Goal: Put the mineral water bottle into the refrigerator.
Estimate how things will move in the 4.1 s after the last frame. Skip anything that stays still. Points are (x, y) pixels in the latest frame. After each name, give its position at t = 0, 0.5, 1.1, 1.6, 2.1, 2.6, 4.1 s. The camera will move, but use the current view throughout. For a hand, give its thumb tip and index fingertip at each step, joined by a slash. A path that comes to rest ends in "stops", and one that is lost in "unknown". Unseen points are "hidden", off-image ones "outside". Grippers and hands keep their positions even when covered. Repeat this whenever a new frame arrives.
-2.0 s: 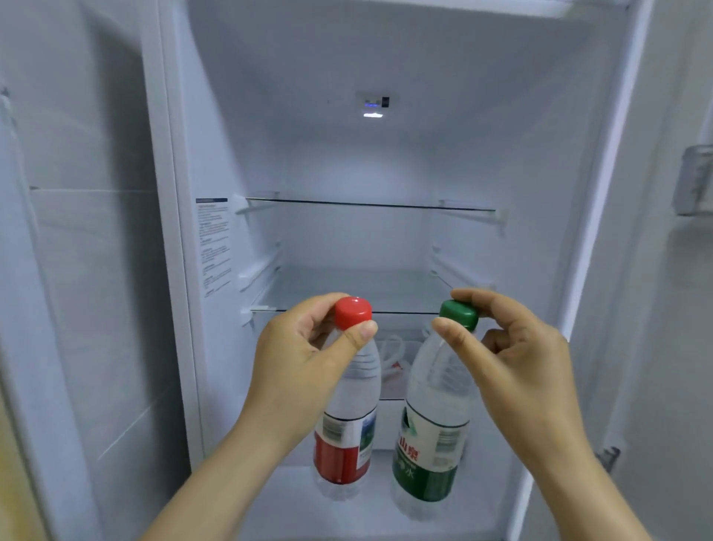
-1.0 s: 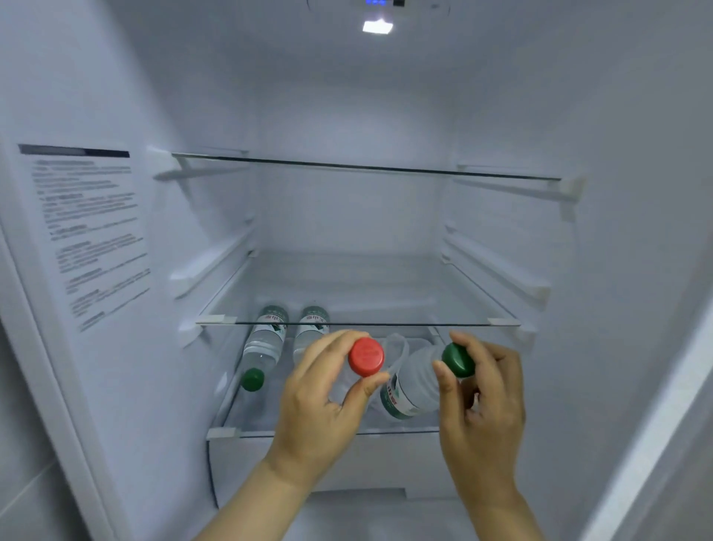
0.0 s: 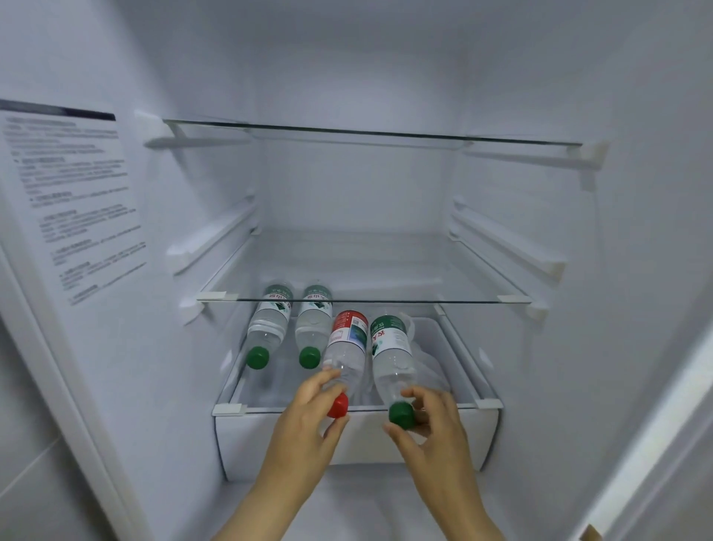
red-capped water bottle: (345, 352) (347, 346) (333, 320) (334, 317) (335, 316) (322, 320) hidden
green-capped water bottle: (393, 359) (386, 350) (368, 326) (368, 316) (368, 315) (357, 322) hidden
left hand: (347, 418)/(350, 385) (348, 403)/(353, 377) (332, 368)/(333, 348) (334, 363)/(334, 342) (336, 363)/(332, 334) (351, 402)/(357, 373) unknown
right hand: (381, 425)/(396, 397) (380, 389)/(397, 342) (363, 358)/(373, 321) (359, 341)/(377, 310) (360, 342)/(375, 314) (414, 414)/(417, 379) unknown

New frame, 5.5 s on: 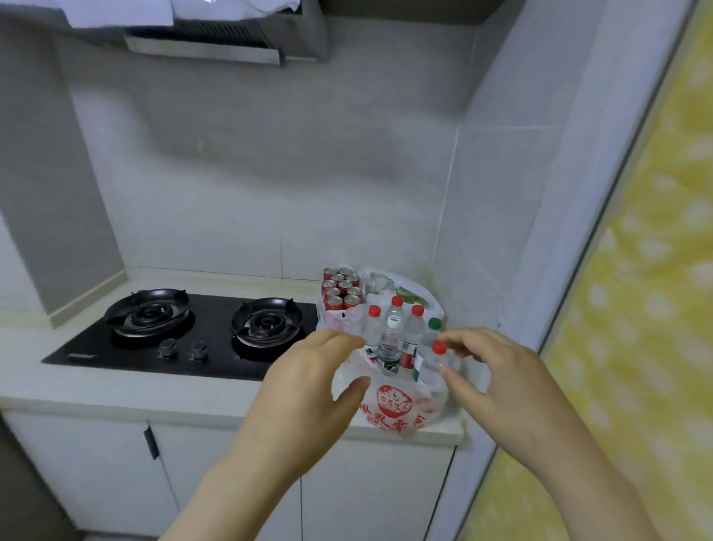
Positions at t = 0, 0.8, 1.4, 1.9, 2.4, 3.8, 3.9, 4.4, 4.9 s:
white-capped C'estbon water bottle: (390, 346) (390, 346) (390, 346) (391, 345) (394, 358) (356, 275) (343, 261) (274, 241) (86, 291)
red-capped water bottle: (432, 370) (432, 370) (432, 370) (429, 366) (428, 367) (395, 262) (383, 248) (323, 205) (163, 222)
left hand: (368, 374)/(372, 333) (371, 320)/(376, 301) (397, 331)/(393, 308) (398, 339)/(394, 321) (408, 350)/(397, 335) (363, 258)/(358, 254) (352, 245)/(346, 243) (286, 218)/(278, 217) (103, 236)/(80, 243)
right hand: (439, 370)/(429, 347) (419, 338)/(420, 324) (435, 355)/(436, 339) (425, 358)/(430, 345) (420, 355)/(425, 348) (391, 243)/(392, 242) (377, 233)/(379, 230) (311, 187)/(314, 189) (128, 192)/(137, 201)

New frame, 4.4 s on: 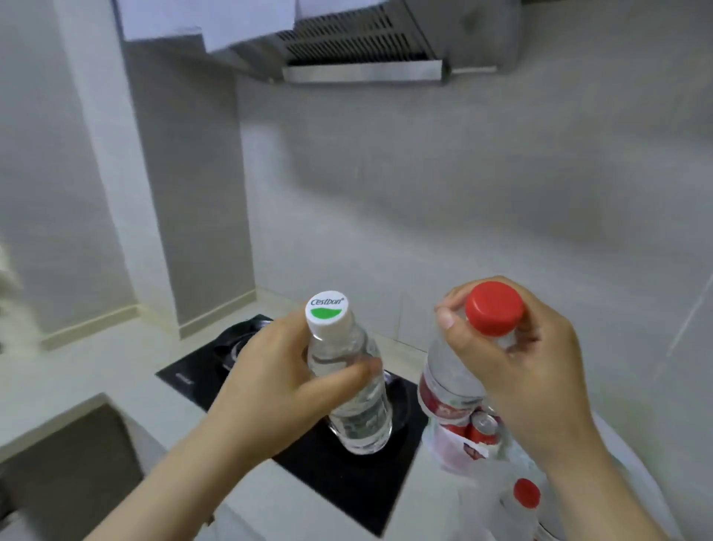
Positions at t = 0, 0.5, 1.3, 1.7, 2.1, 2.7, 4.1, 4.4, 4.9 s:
white-capped C'estbon water bottle: (351, 382) outside hidden hidden hidden hidden hidden hidden hidden
red-capped water bottle: (461, 366) outside hidden hidden hidden hidden hidden hidden hidden
left hand: (375, 363)/(362, 349) outside unknown
right hand: (440, 314)/(448, 316) outside unknown

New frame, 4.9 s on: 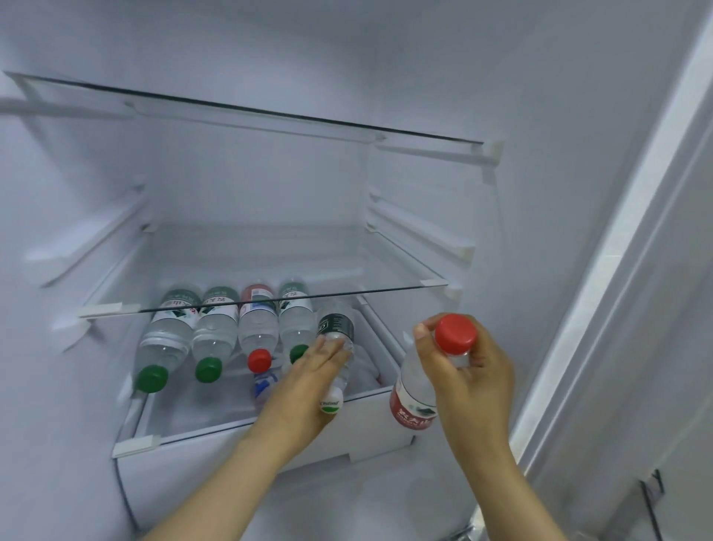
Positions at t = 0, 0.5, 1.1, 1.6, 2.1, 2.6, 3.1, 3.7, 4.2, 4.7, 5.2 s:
white-capped C'estbon water bottle: (335, 355) (333, 354) (334, 349) (332, 349) (334, 333) (330, 315) (331, 312) (332, 319) (332, 319) (332, 319) hidden
red-capped water bottle: (427, 379) (402, 351) (381, 360) (378, 349) (370, 334) (363, 315) (362, 309) (362, 310) (362, 310) (362, 310) hidden
left hand: (339, 396)/(352, 339) (349, 407)/(348, 338) (352, 405)/(347, 338) (341, 403)/(340, 336) (332, 375)/(321, 332) (349, 349)/(326, 327) (355, 340)/(328, 321) (353, 370)/(345, 329) (457, 348)/(461, 301) outside unknown
right hand: (421, 329)/(425, 338) (408, 308)/(410, 308) (373, 410)/(385, 358) (375, 405)/(389, 348) (380, 386)/(380, 343) (381, 358)/(374, 322) (381, 351)/(375, 316) (389, 375)/(387, 338) (542, 381)/(541, 332) outside unknown

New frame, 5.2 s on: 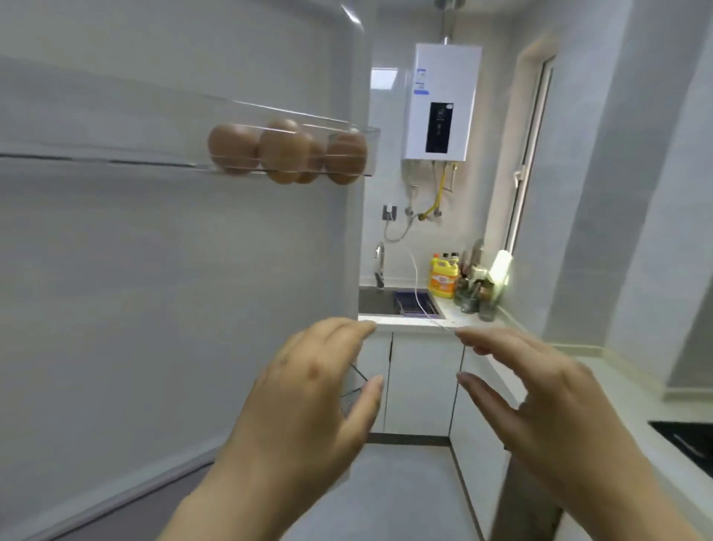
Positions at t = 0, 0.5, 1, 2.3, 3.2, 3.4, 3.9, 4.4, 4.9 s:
left hand: (381, 379)/(376, 335) (629, 396)/(643, 330) outside unknown
right hand: (456, 392)/(451, 337) outside outside unknown

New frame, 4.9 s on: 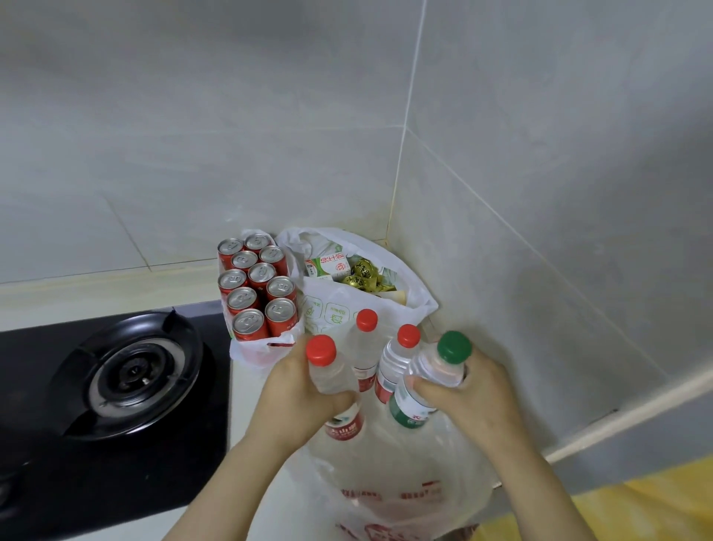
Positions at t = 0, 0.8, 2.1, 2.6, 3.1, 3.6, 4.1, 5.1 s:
left hand: (353, 394)/(333, 356) outside unknown
right hand: (410, 384)/(428, 363) outside unknown

